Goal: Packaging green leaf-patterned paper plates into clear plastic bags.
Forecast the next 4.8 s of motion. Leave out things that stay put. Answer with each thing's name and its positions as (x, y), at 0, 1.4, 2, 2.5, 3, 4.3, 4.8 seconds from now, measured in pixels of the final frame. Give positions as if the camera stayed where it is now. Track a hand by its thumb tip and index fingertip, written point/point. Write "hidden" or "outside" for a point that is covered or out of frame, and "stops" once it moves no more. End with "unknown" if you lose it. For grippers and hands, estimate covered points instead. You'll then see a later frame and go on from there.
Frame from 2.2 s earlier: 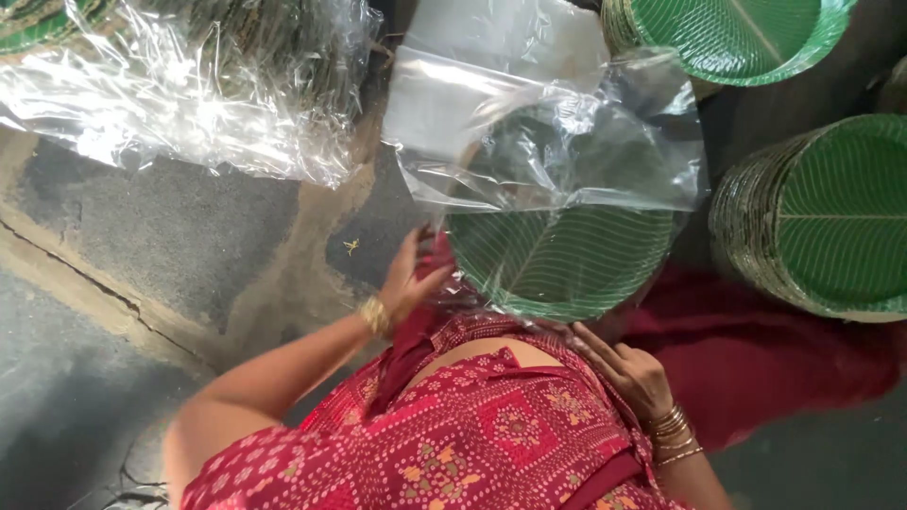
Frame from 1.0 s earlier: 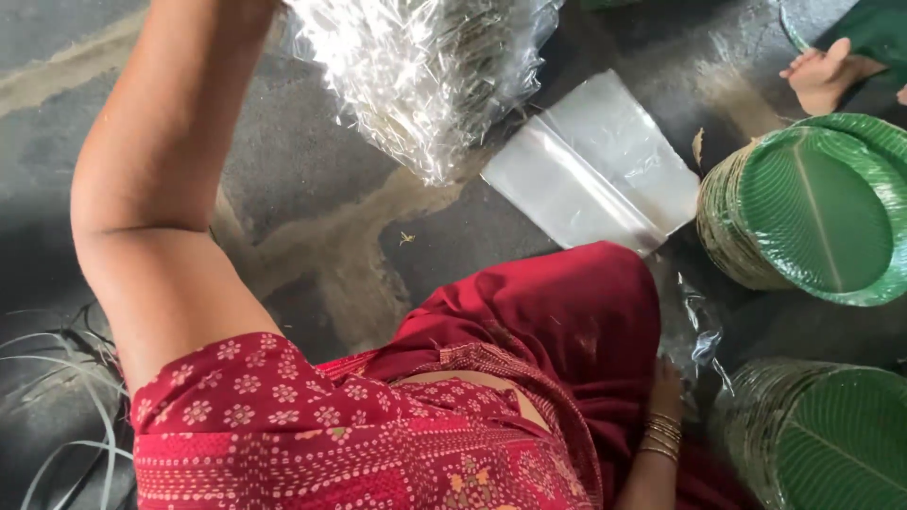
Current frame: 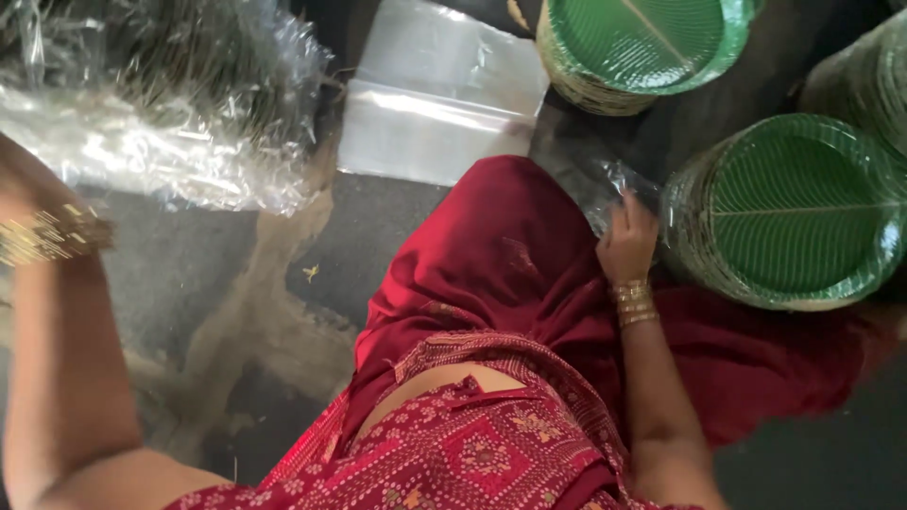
bunch of green leaf-patterned paper plates: (804, 210) (798, 178) (628, 258) (623, 245) (516, 262) (545, 212) (537, 243)
right hand: (615, 216)/(612, 205) (766, 212)/(786, 197) (640, 318)/(639, 277) (593, 305)/(599, 278) (498, 340)/(483, 325) (490, 291)/(476, 257) (472, 233)/(465, 193)

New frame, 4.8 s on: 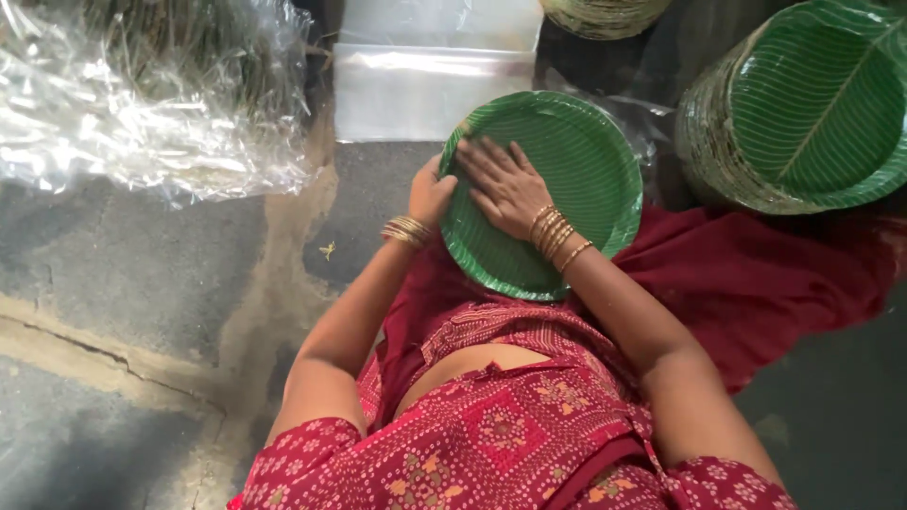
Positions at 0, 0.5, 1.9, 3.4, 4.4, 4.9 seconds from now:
bunch of green leaf-patterned paper plates: (543, 195) (546, 195) (521, 176) (524, 173) hidden hidden
bunch of green leaf-patterned paper plates: (825, 108) (825, 108) (824, 92) (845, 89) (503, 173) (520, 179)
left hand: (452, 185)/(444, 152) (456, 183)/(450, 156) (454, 241)/(425, 215) (454, 236)/(425, 202) (433, 220)/(428, 205) (425, 222)/(418, 213)
right hand: (473, 194)/(459, 152) (470, 188)/(455, 150) (783, 137)/(770, 138) (815, 130)/(814, 121) (502, 286)/(475, 261) (651, 187)/(662, 145)

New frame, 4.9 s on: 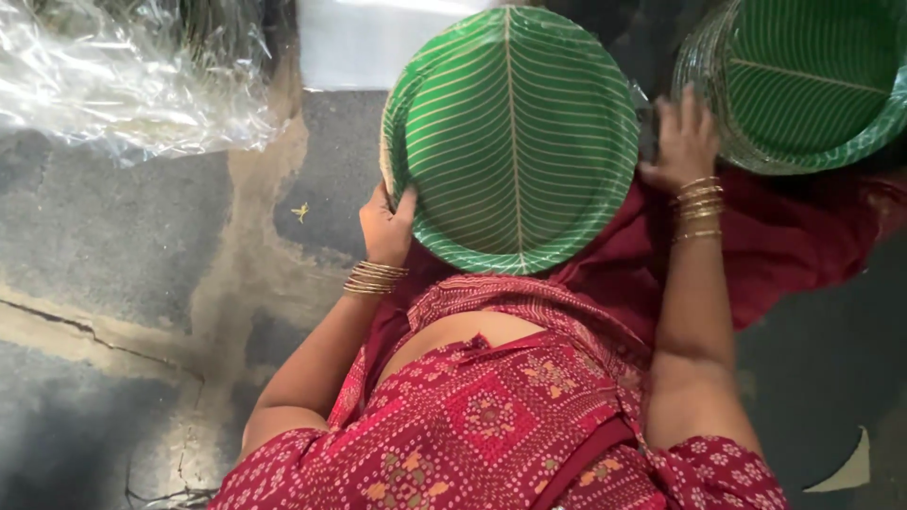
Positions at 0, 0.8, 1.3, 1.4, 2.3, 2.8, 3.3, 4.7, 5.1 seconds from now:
clear plastic bag: (645, 113) (662, 67) (631, 39) (691, 64) (484, 117) (463, 115) (510, 66) (488, 87) (507, 92)
left hand: (408, 185)/(401, 175) outside unknown
right hand: (648, 152)/(663, 105) (675, 36)/(680, 22) outside outside (603, 102)/(632, 80) (603, 16)/(608, 12) unknown

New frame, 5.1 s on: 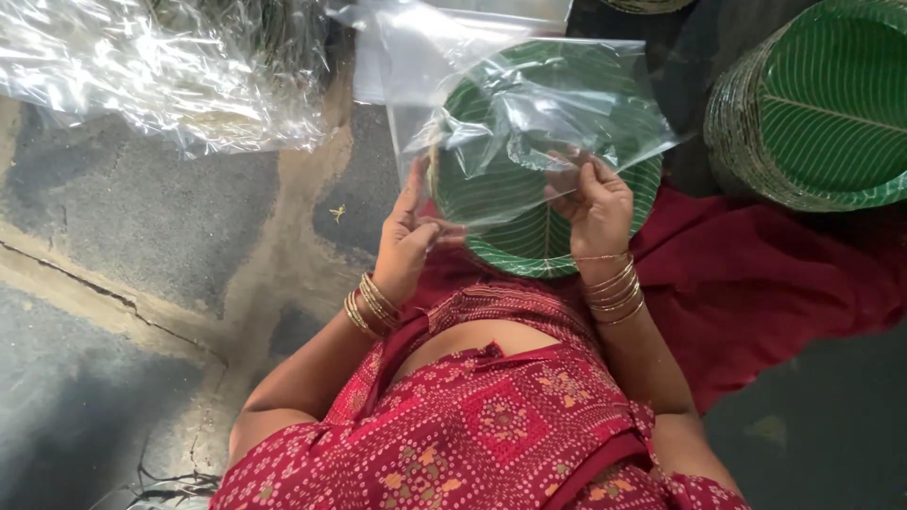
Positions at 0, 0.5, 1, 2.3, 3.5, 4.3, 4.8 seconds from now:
clear plastic bag: (524, 120) (479, 152) (505, 141) (493, 163) (496, 160) stops
left hand: (436, 233)/(418, 159) (528, 212)/(525, 161) (463, 92)/(466, 32) (551, 194)/(559, 150) (581, 254)/(583, 211) (550, 244)/(580, 214) (542, 246)/(571, 225)
right hand: (595, 160)/(573, 152) (562, 175)/(551, 177) (574, 179)/(567, 184) (597, 210)/(589, 217) (603, 225)/(593, 236) (623, 194)/(608, 201) (645, 184)/(628, 182)

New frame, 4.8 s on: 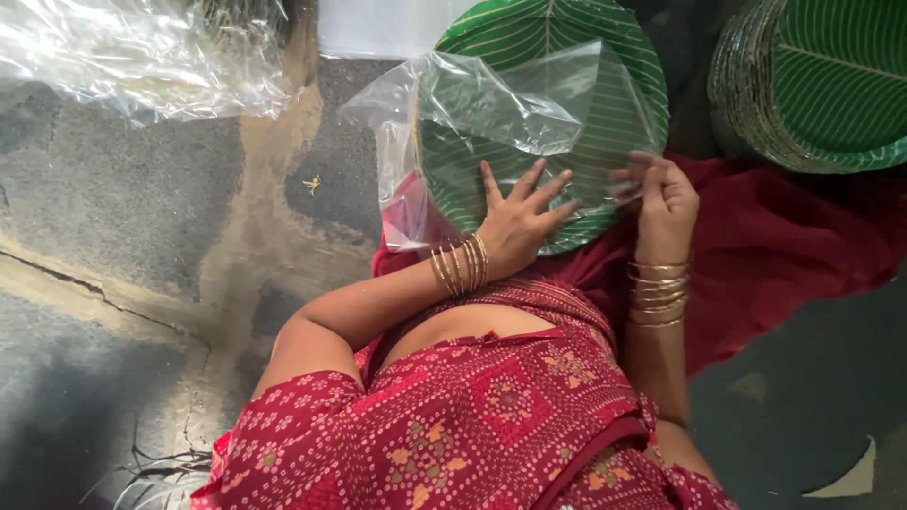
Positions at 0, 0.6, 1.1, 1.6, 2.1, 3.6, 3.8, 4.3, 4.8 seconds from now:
clear plastic bag: (503, 142) (495, 137) (486, 143) (500, 136) (502, 137) (497, 123) stops
left hand: (545, 228)/(576, 206) (605, 232)/(604, 183) (604, 215)/(599, 210) (605, 219)/(594, 208) (606, 217)/(593, 173) (601, 222)/(618, 169) (598, 222)/(626, 177) (608, 223)/(624, 177) (598, 219)/(607, 173)
right hand: (654, 164)/(636, 162) (625, 201)/(635, 206) (638, 199)/(624, 201) (636, 199)/(640, 213) (618, 207)/(624, 201) (643, 193)/(629, 195) (633, 192)/(623, 194) (668, 186)/(640, 198) (619, 164)/(653, 145)

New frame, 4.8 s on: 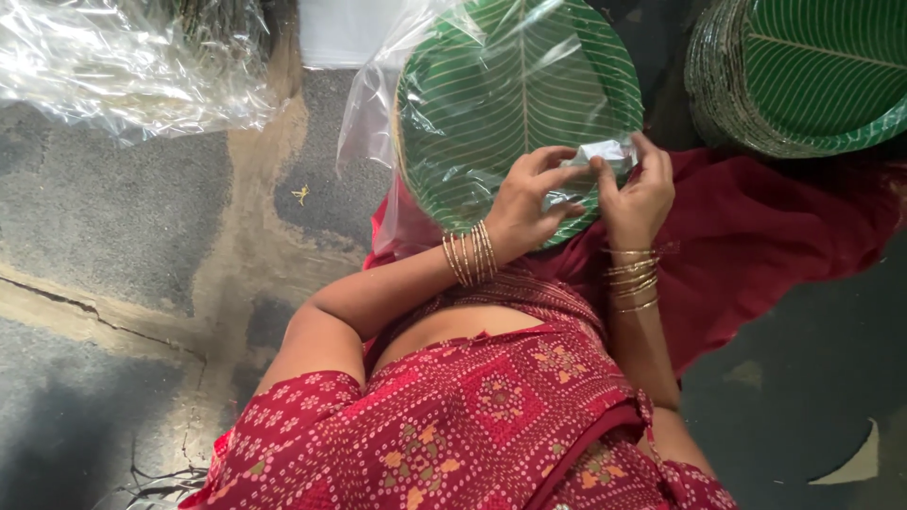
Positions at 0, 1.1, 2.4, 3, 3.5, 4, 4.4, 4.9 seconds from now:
clear plastic bag: (482, 120) (495, 119) (479, 126) (456, 133) (458, 147) (472, 140) (462, 141) (473, 141)
left hand: (581, 212)/(587, 167) (580, 214)/(581, 167) (571, 190)/(576, 185) (572, 181)/(565, 181) (576, 186)/(571, 182) (556, 157)/(555, 154) (564, 182)/(566, 179) (558, 172)/(557, 166)
right hand: (600, 158)/(633, 137) (624, 167)/(619, 171) (617, 193)/(606, 208) (591, 192)/(596, 198) (596, 189)/(599, 193) (660, 180)/(649, 194) (603, 190)/(602, 197) (645, 187)/(625, 184)

